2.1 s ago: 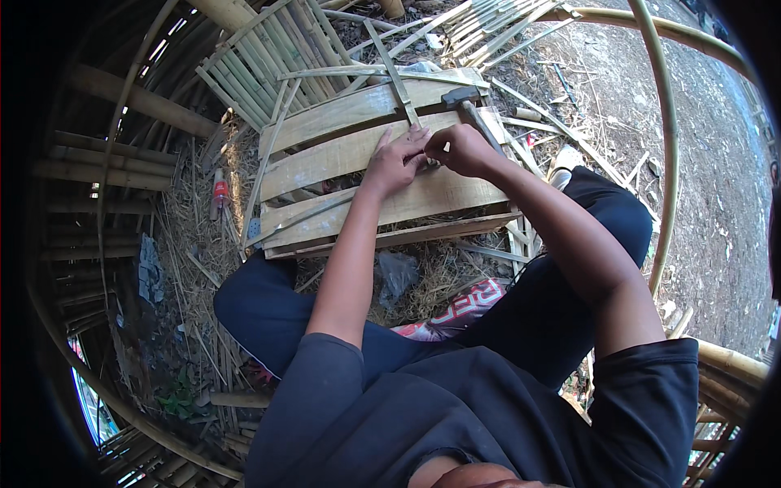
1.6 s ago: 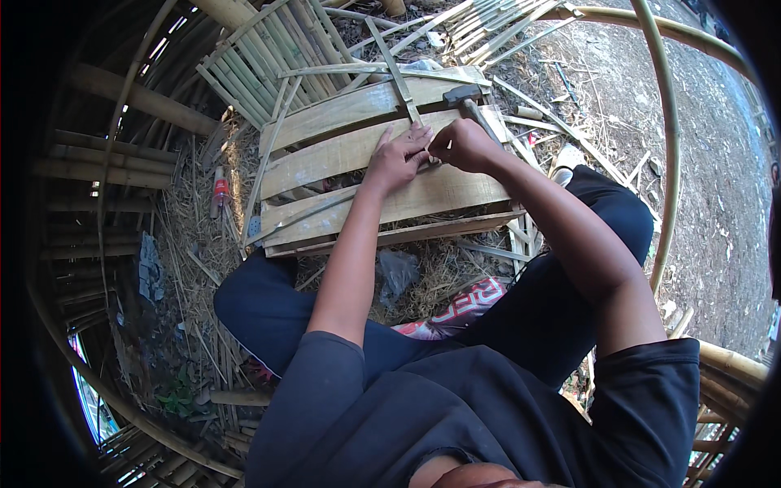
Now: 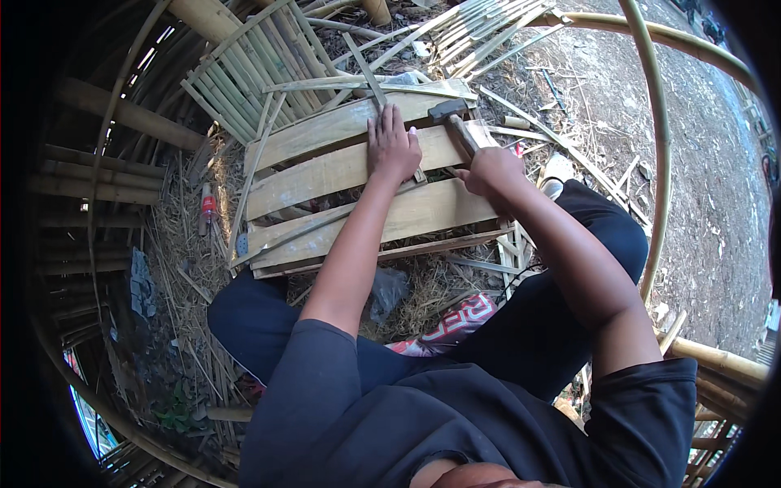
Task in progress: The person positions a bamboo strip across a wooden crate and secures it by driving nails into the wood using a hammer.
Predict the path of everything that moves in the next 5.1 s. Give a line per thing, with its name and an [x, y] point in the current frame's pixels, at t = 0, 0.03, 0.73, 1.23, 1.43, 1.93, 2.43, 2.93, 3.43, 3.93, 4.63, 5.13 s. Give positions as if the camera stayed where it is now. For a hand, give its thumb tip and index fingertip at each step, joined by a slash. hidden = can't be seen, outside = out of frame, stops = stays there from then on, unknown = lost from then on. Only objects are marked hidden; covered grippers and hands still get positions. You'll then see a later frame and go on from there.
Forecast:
hammer with wooden handle: [467, 140] [469, 139] [472, 131] [447, 158] [452, 155] [454, 143] [453, 144] [459, 148] stops
three-sided bamboo strip frame: [250, 174] [250, 174] [250, 174] [250, 174] [250, 174] [250, 174] [246, 183] [248, 184] [240, 189] [245, 181] [239, 193] [220, 172]
left hand: [412, 129]/[392, 105] [412, 128]/[393, 105] [405, 134]/[387, 106] [410, 135]/[397, 112] [408, 132]/[390, 113] [387, 137]/[376, 110] [378, 189]/[369, 183] [352, 207]/[349, 198] [364, 206]/[362, 195] [264, 202]/[247, 188] [227, 248]/[232, 266] [217, 246]/[226, 256]
right hand: [463, 167]/[479, 159] [468, 176]/[485, 168] [476, 152]/[493, 159] [451, 174]/[484, 204] [454, 172]/[485, 203] [457, 165]/[481, 177] [459, 166]/[480, 164] [399, 180]/[414, 166] [425, 173]/[430, 168] [434, 171]/[442, 171] [428, 168]/[430, 165] [422, 174]/[430, 180]

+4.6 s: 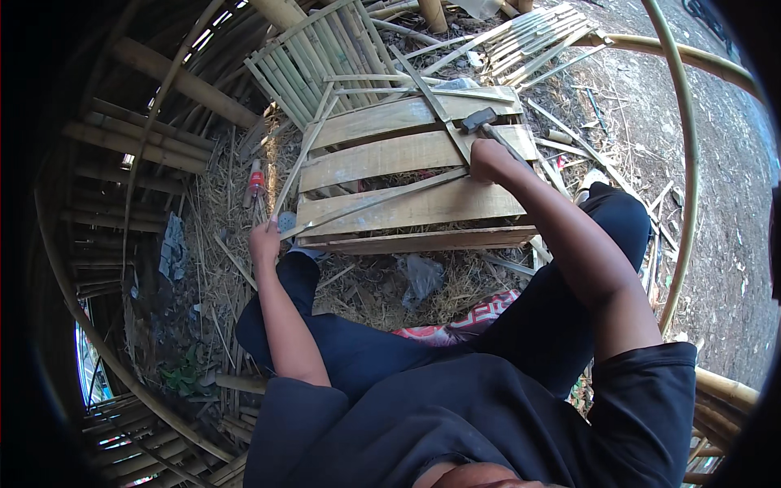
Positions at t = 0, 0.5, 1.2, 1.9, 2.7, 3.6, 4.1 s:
single flat bamboo strip: [436, 105] [437, 91] [450, 94] [458, 104] [454, 97] [444, 104] [442, 107]
three-sided bamboo strip frame: [297, 165] [281, 143] [277, 146] [301, 158] [282, 204] [307, 222] [308, 213]
left hand: [274, 217]/[276, 234] [265, 212]/[272, 223] [266, 212]/[271, 225] [282, 207]/[285, 226] [307, 259]/[322, 267] [449, 193]/[449, 176] [460, 179]/[458, 175]
right hand: [476, 165]/[477, 162] [470, 169]/[477, 176] [462, 176]/[470, 178] [462, 175]/[471, 179] [488, 142]/[495, 139] [471, 170]/[476, 166] [477, 171]/[480, 169]

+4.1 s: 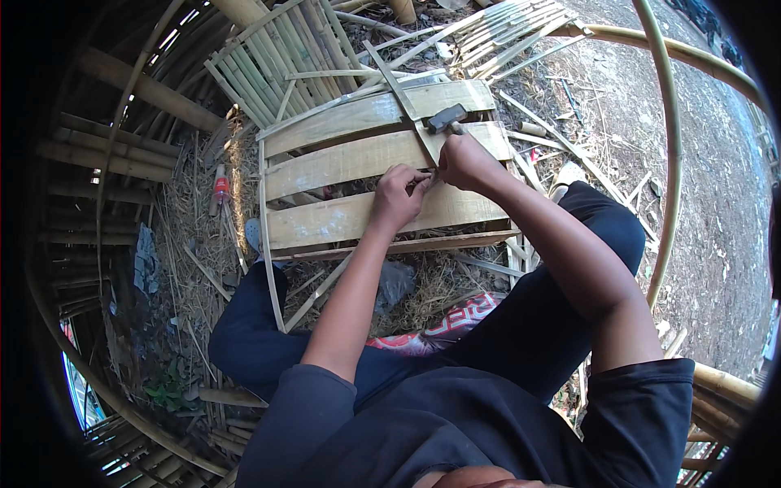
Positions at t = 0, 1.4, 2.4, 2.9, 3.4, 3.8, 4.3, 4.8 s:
single flat bamboo strip: [406, 104] [384, 111] [396, 113] [400, 110] [393, 107] stops
left hand: [426, 181]/[424, 176] [426, 181]/[433, 149] [444, 187]/[434, 157] [437, 184]/[434, 160] [434, 183]/[439, 157] [431, 182]/[439, 157] [429, 179]/[432, 154] [429, 178]/[432, 154]

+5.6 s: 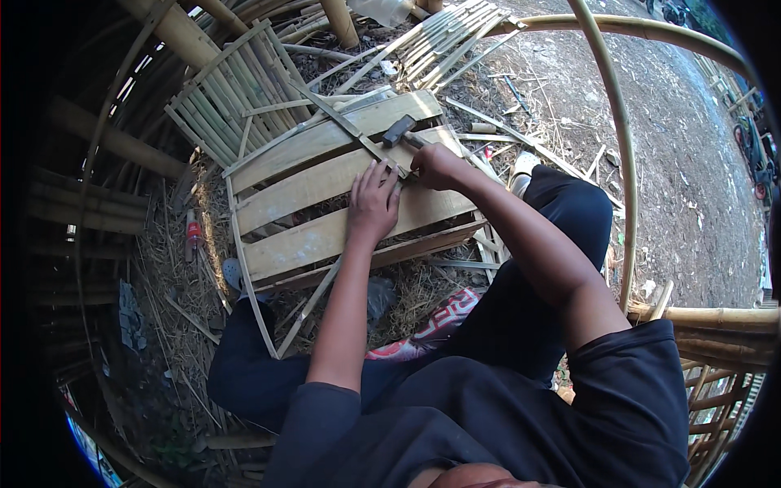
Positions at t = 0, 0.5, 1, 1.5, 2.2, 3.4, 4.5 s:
hammer with wooden handle: [422, 146] [422, 146] [422, 146] [422, 146] [422, 146] [422, 146] [440, 129]
left hand: [395, 190]/[395, 168] [400, 188]/[401, 167] [399, 188]/[400, 169] [399, 188]/[398, 162] [399, 190]/[398, 166] [368, 118]/[346, 109] [364, 128]/[334, 118]
right hand: [421, 178]/[414, 171] [416, 181]/[420, 173] [406, 180]/[416, 176] [408, 178]/[413, 174] [423, 170]/[419, 161] [407, 182]/[412, 178] [455, 155]/[483, 177]

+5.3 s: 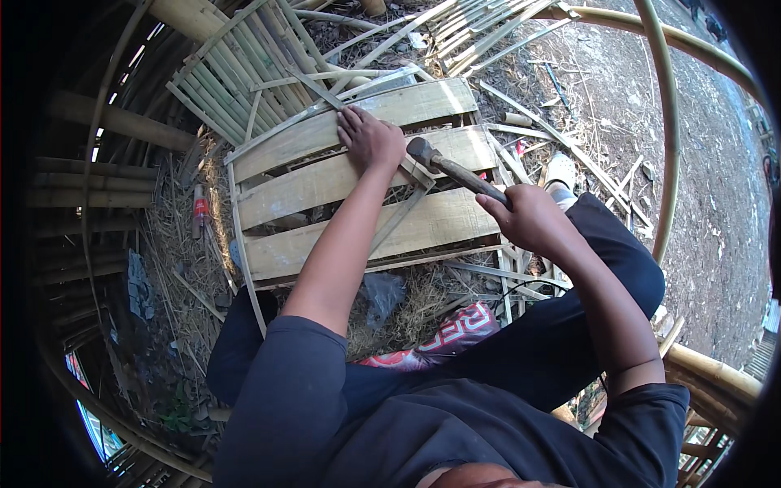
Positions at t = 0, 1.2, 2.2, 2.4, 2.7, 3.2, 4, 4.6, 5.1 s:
hammer with wooden handle: [464, 177] [471, 152] stops
right hand: [479, 199]/[514, 220] [410, 180]/[412, 176] [437, 154]/[441, 156] [437, 171]/[438, 169] [435, 177]/[435, 172] [434, 180]/[434, 177] [433, 184]/[445, 184] [445, 183]/[443, 187] [432, 185]/[440, 189]

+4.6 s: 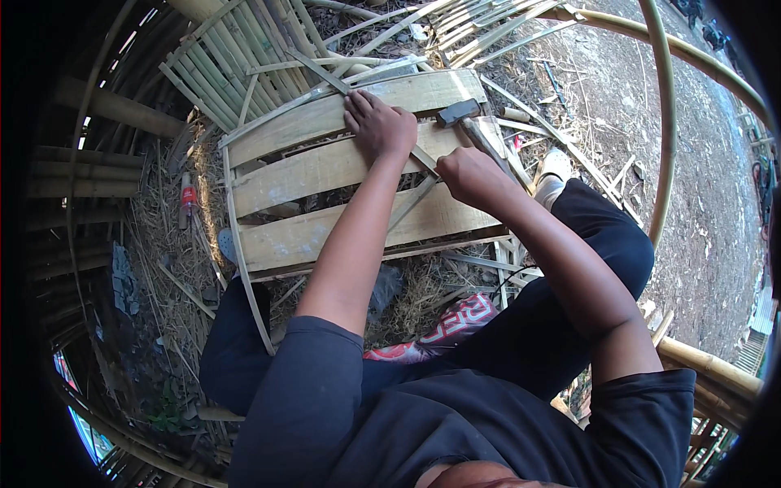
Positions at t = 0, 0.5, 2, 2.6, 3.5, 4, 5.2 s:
hammer with wooden handle: [482, 142] [482, 142] [482, 142] [482, 142] [478, 138] [489, 136] [482, 182]
left hand: [390, 106]/[356, 91] [387, 106]/[355, 90] [416, 165]/[424, 145] [429, 173]/[428, 163] [436, 169]/[424, 173] stops
right hand: [452, 173]/[450, 176] [440, 173]/[448, 178] [437, 175]/[432, 176] [433, 175]/[430, 172] [462, 146]/[480, 147] [487, 152]/[505, 161] [475, 191]/[500, 216]

